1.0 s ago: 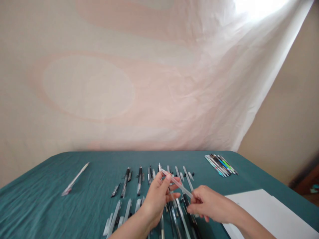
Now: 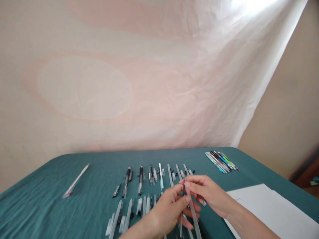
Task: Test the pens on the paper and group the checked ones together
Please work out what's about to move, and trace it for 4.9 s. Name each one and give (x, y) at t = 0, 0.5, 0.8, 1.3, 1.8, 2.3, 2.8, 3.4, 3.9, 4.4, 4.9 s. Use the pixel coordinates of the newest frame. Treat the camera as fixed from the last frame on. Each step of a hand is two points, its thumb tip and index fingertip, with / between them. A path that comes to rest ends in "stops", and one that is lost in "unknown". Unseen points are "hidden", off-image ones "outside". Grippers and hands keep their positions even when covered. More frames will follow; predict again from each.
frosted clear pen barrel: (192, 210) (192, 212) (169, 173) (169, 173) (175, 178) (170, 175) (171, 176) (176, 182) (182, 186) (172, 177) (173, 180)
thin black ink refill: (185, 188) (215, 169) (206, 176) (199, 180) (201, 184) (195, 177) hidden hidden hidden hidden hidden
small black pen end plug: (193, 171) (193, 171) (193, 171) (193, 171) (193, 171) (193, 171) (193, 171) hidden hidden (195, 175) (191, 179)
left hand: (193, 196)/(197, 196) (190, 191)/(190, 194) (162, 169)/(162, 168) (161, 171)/(161, 171) (167, 176)/(168, 177) (163, 175)/(164, 176) (163, 176)/(165, 177) (168, 182)/(169, 182) (173, 184)/(173, 182) (166, 178)/(166, 179) (165, 179)/(166, 180)
right hand: (186, 183)/(184, 191) (214, 155)/(212, 156) (202, 169)/(195, 169) (198, 183)/(192, 185) (198, 184)/(192, 187) (209, 177)/(202, 171) (206, 173)/(200, 170) (201, 176)/(192, 167) (198, 175)/(193, 175) (198, 175)/(195, 174) (192, 182)/(192, 179)

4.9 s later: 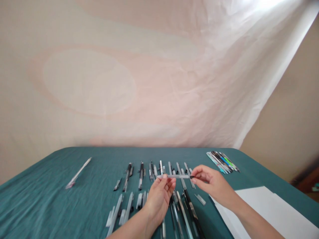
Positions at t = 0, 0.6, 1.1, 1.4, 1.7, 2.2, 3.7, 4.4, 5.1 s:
right hand: (193, 180)/(193, 177) (192, 180)/(191, 178) (192, 178)/(189, 178) (192, 178)/(189, 180) (192, 179)/(195, 188) (192, 179)/(192, 184) (192, 182)/(194, 187) (191, 181)/(196, 195) (192, 183)/(195, 189)

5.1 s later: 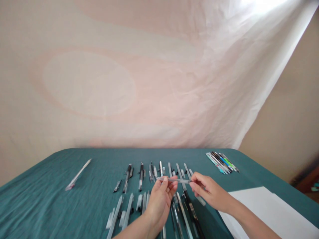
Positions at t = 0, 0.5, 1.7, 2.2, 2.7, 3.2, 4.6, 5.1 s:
frosted clear pen barrel: (175, 180) (175, 181) (249, 179) (270, 197) (268, 197) (267, 197) (273, 198) (221, 197)
small black pen end plug: hidden hidden (271, 174) (295, 196) (292, 197) (291, 196) (298, 199) (233, 216)
left hand: (168, 178)/(168, 179) (169, 178)/(170, 180) (203, 221)/(211, 211) (206, 227)/(214, 215) stops
right hand: (192, 184)/(194, 189) (192, 183)/(195, 193) (236, 175)/(238, 181) (254, 193)/(258, 200) (252, 194)/(256, 201) (252, 194)/(256, 201) (255, 193)/(259, 202) (210, 191)/(208, 190)

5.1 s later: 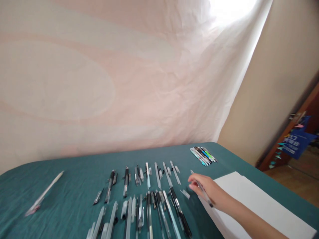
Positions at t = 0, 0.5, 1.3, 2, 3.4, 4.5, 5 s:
frosted clear pen barrel: (202, 189) (193, 181) (185, 192) (236, 182) (241, 197) (242, 196) (245, 188)
clear pen cap: (185, 194) (180, 191) (167, 186) (167, 188) (172, 192) stops
small black pen end plug: (211, 205) (202, 195) (197, 216) (255, 185) (261, 207) (262, 207) (267, 197)
right hand: (192, 186)/(191, 185) (182, 185)/(182, 179) (169, 191)/(169, 183) (225, 178)/(224, 180) (230, 193)/(227, 194) (229, 193)/(228, 198) (233, 185)/(227, 184)

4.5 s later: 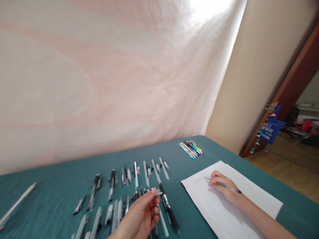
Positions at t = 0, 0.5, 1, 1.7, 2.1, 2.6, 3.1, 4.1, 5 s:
frosted clear pen barrel: (223, 185) (225, 178) (175, 171) (168, 180) (162, 184) (146, 182) (146, 183) (149, 176) (182, 151)
clear pen cap: (158, 193) (156, 192) (144, 184) (142, 187) (138, 192) (129, 186) (131, 186) (137, 171) (177, 147)
small black pen end plug: (240, 193) (243, 183) (197, 163) (191, 174) (185, 177) hidden hidden hidden hidden
left hand: (157, 190)/(158, 197) (155, 190)/(156, 198) (143, 183)/(143, 187) (144, 186)/(143, 190) (148, 189)/(149, 195) (139, 185)/(140, 186) (141, 185)/(140, 186) (138, 181)/(136, 172) (149, 199)/(151, 190)
right hand: (212, 183)/(211, 188) (215, 176)/(210, 175) (167, 170)/(170, 178) (159, 181)/(161, 188) (154, 185)/(156, 194) (165, 171)/(162, 178) (164, 171)/(161, 181) (166, 179)/(167, 184) (188, 156)/(188, 156)

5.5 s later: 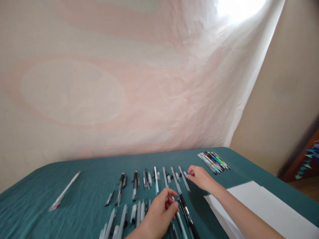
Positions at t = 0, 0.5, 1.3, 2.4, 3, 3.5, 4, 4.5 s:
frosted clear pen barrel: (184, 179) (184, 179) (185, 176) (169, 190) (141, 168) (146, 172) (150, 176) (159, 182)
thin black ink refill: hidden hidden hidden (161, 189) (173, 184) (176, 183) (176, 184) hidden
left hand: (177, 204)/(178, 199) (177, 205)/(178, 199) (179, 206)/(180, 202) (171, 188)/(173, 188) (143, 167)/(144, 166) (148, 171)/(149, 170) (151, 175)/(153, 175) (160, 181)/(160, 180)
right hand: (189, 175)/(189, 175) (189, 173)/(188, 172) (190, 183)/(188, 178) (176, 205)/(177, 205) (188, 194)/(183, 194) (188, 190)/(184, 191) (189, 190)/(186, 194) (182, 174)/(179, 172)

